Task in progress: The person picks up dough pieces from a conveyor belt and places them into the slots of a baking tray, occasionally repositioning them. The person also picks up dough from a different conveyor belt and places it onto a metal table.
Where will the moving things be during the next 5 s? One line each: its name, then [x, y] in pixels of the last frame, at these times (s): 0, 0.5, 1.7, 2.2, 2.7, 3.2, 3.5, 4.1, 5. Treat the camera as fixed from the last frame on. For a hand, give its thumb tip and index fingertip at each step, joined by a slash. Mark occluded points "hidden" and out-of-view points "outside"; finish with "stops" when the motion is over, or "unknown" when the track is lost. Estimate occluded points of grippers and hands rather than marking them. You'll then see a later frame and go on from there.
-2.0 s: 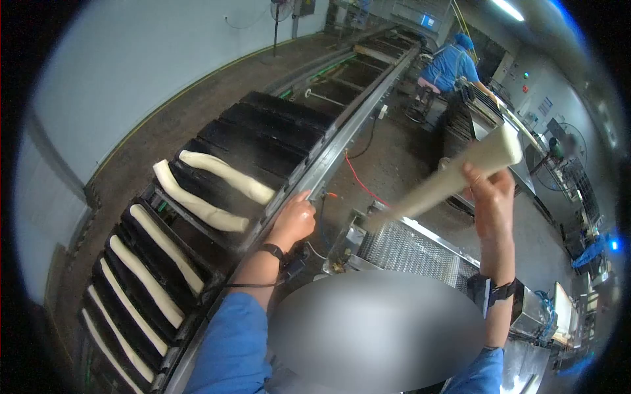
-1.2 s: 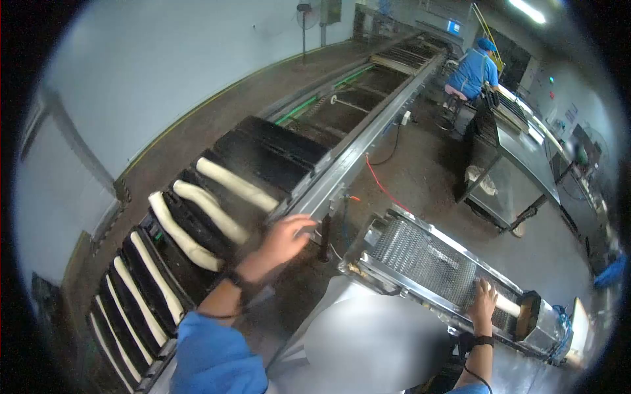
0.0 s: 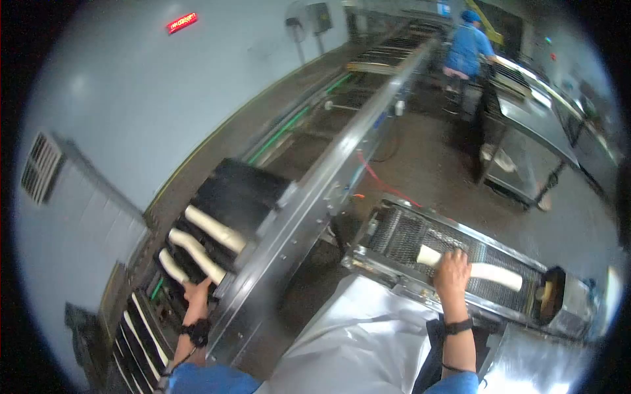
long dough roll: [178, 272] [185, 247] [151, 296] [151, 296] [151, 296] hidden hidden hidden hidden
long dough roll: [470, 269] [398, 143] [231, 203] [211, 224] [192, 242] [192, 242] hidden hidden hidden
long dough roll: hidden [486, 310] [449, 224] [228, 205] [209, 223] [200, 251] hidden hidden hidden
long dough roll: hidden hidden hidden hidden [524, 289] [524, 289] [524, 289] [524, 289] [512, 310]
black slotted baking tray: [215, 230] [221, 206] [176, 258] [176, 258] [176, 258] [176, 258] hidden hidden hidden
left hand: [210, 278]/[184, 278] [233, 250]/[204, 249] [215, 264]/[196, 249] [236, 220]/[232, 214] [234, 233]/[231, 223] [305, 241]/[305, 221] [312, 230]/[321, 216] [320, 219]/[324, 205] [318, 216]/[322, 205]
right hand: [443, 272]/[448, 256] [419, 155]/[420, 123] [471, 214]/[481, 197] [385, 240]/[404, 181] [480, 292]/[497, 268] [500, 334]/[518, 329] [499, 337]/[518, 336] [507, 307]/[525, 305] [523, 337]/[532, 337]

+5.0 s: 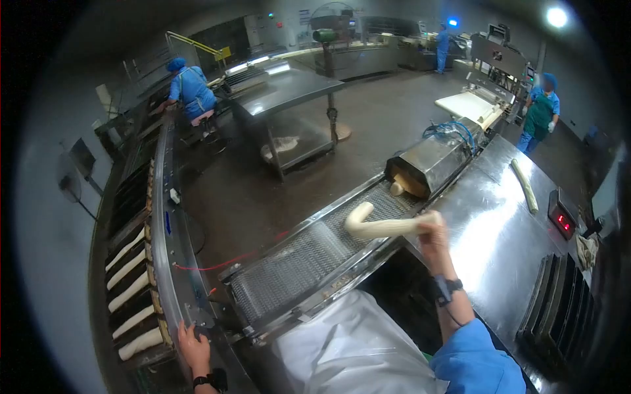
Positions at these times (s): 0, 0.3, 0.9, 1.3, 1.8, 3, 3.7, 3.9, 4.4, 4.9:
long dough roll: [385, 228] [465, 240] [490, 249] [490, 249] [489, 244] [129, 369] stops
long dough roll: [397, 187] [397, 187] [379, 199] [374, 205] [461, 232] [134, 353] [137, 390] [137, 390] outside outside
long dough roll: hidden hidden hidden hidden hidden hidden [223, 325] [223, 325] [280, 272] [304, 248]
left hand: [200, 338]/[192, 328] [200, 338]/[192, 328] [199, 338]/[192, 328] [199, 337]/[192, 327] [200, 338]/[193, 328] [216, 359]/[210, 352] [205, 363]/[200, 357] [207, 363]/[202, 356] outside outside
right hand: [421, 224]/[428, 213] [493, 274]/[498, 271] [360, 226]/[350, 214] [356, 231]/[351, 224] [496, 270]/[502, 265] [133, 310]/[131, 284] outside outside/[210, 392] [248, 330]/[236, 321] [312, 253]/[301, 244]

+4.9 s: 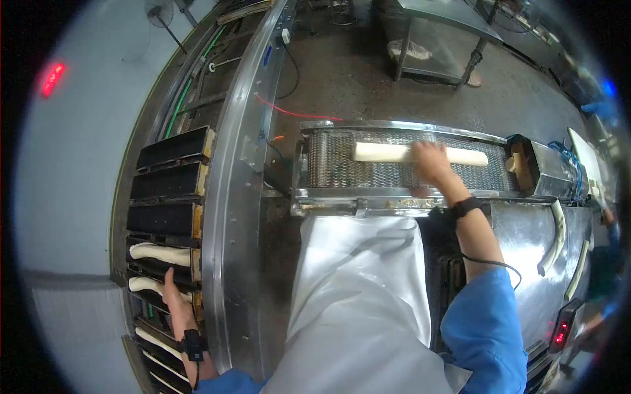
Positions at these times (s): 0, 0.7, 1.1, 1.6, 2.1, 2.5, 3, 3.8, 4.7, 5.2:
long dough roll: [161, 253] [147, 229] [151, 222] [157, 216] [151, 222] [152, 230] [181, 274] [179, 369] stops
long dough roll: [158, 288] [154, 251] stops
long dough roll: [419, 154] [349, 153] [145, 139] [171, 345] stops
long dough roll: [511, 164] [511, 164] [511, 164] [468, 162] [351, 90] [165, 184] [165, 184] [151, 240] [136, 295] [163, 308]
long dough roll: [559, 236] [559, 236] [559, 236] [559, 236] [559, 236] [559, 236] [566, 243] [534, 242] [545, 278] [509, 269]
black slotted baking tray: [166, 219] [160, 198] [165, 193] [170, 186] [166, 190] [165, 198] [177, 226] [158, 257] [155, 283] [177, 337]
left hand: [169, 270]/[165, 270] [203, 211]/[194, 212] [207, 201]/[198, 203] [207, 202]/[196, 203] [209, 200]/[198, 200] [205, 213]/[196, 212] [200, 260]/[189, 259] [164, 245]/[153, 239] [153, 279]/[154, 282] [186, 298]/[182, 295]
right hand: [422, 163]/[416, 147] [325, 156]/[332, 142] [152, 164]/[165, 58] [444, 170]/[446, 153] [343, 70]/[346, 57] [297, 117]/[304, 65] [537, 262]/[550, 263] [524, 279]/[531, 265] [539, 288]/[542, 291] [516, 252]/[511, 240]

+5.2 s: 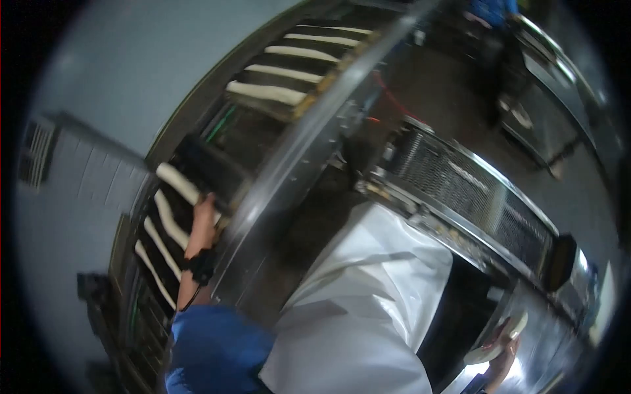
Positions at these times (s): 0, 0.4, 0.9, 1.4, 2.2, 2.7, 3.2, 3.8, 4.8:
long dough roll: [498, 343] [223, 151] [191, 174] [191, 174] hidden hidden hidden hidden hidden
long dough roll: outside outside outside outside [542, 331] [539, 338] [535, 347] [514, 330] [282, 81]
black slotted baking tray: hidden [357, 11] [357, 11] [357, 11] [357, 11] [357, 11] [357, 11] [357, 11] [285, 65]
left hand: [211, 195]/[209, 193] [224, 192]/[211, 188] [227, 192]/[217, 176] [305, 160]/[314, 151] [314, 164]/[321, 153] unknown
right hand: [511, 335]/[513, 323] [226, 194]/[220, 149] [455, 217]/[465, 197] [516, 277]/[533, 283] [531, 332]/[533, 335] unknown

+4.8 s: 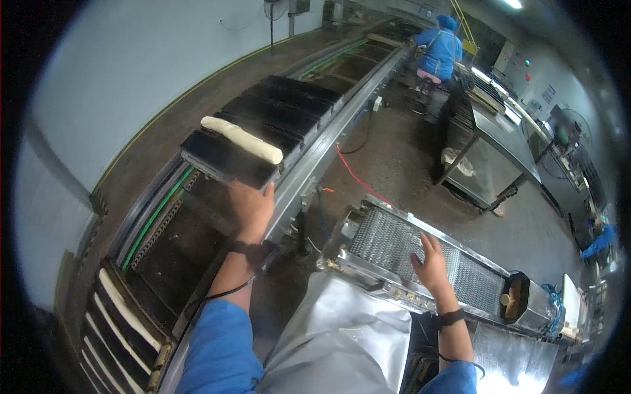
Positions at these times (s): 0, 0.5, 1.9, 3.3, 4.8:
long dough roll: [506, 299] [506, 299] [483, 284] [226, 163] [226, 163]
black slotted baking tray: [264, 126] [283, 125] [285, 126] [281, 123] [267, 122]
right hand: [412, 257]/[423, 232] [464, 277]/[482, 270] [431, 289]/[439, 277] [476, 299]/[496, 290] [468, 228]/[485, 211]

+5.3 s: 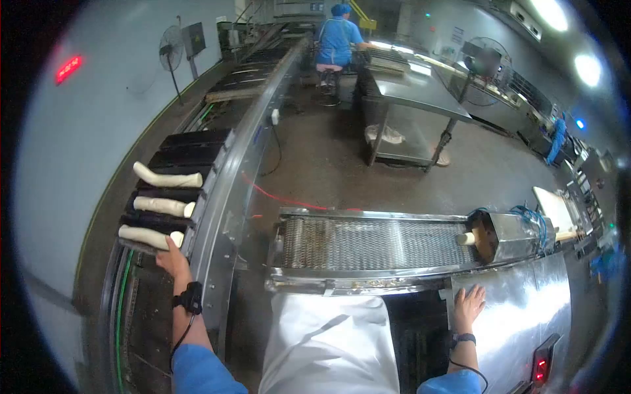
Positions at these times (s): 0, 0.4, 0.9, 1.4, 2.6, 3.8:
long dough roll: [163, 206] [163, 206] [138, 257] [131, 292] stops
long dough roll: [148, 236] [140, 257] [133, 291] stops
long dough roll: [166, 179] [166, 179] [166, 179] [129, 255] [115, 330] [123, 387]
long dough roll: [466, 238] [466, 238] [448, 242] [428, 248] [119, 305] [133, 364]
long dough roll: hidden hidden hidden hidden outside [435, 243]
black slotted baking tray: [175, 185] [168, 201] [155, 227] [155, 227] [155, 227] [131, 383]
left hand: [167, 236]/[162, 250] [170, 263]/[141, 271] [167, 232]/[159, 237] [167, 250]/[148, 242] [119, 315]/[116, 310] [138, 389]/outside
right hand: [463, 291]/[479, 285] [460, 276]/[476, 270] [426, 255]/[427, 231] [400, 253]/[401, 235] [201, 368]/[181, 240] [415, 248]/[415, 236]

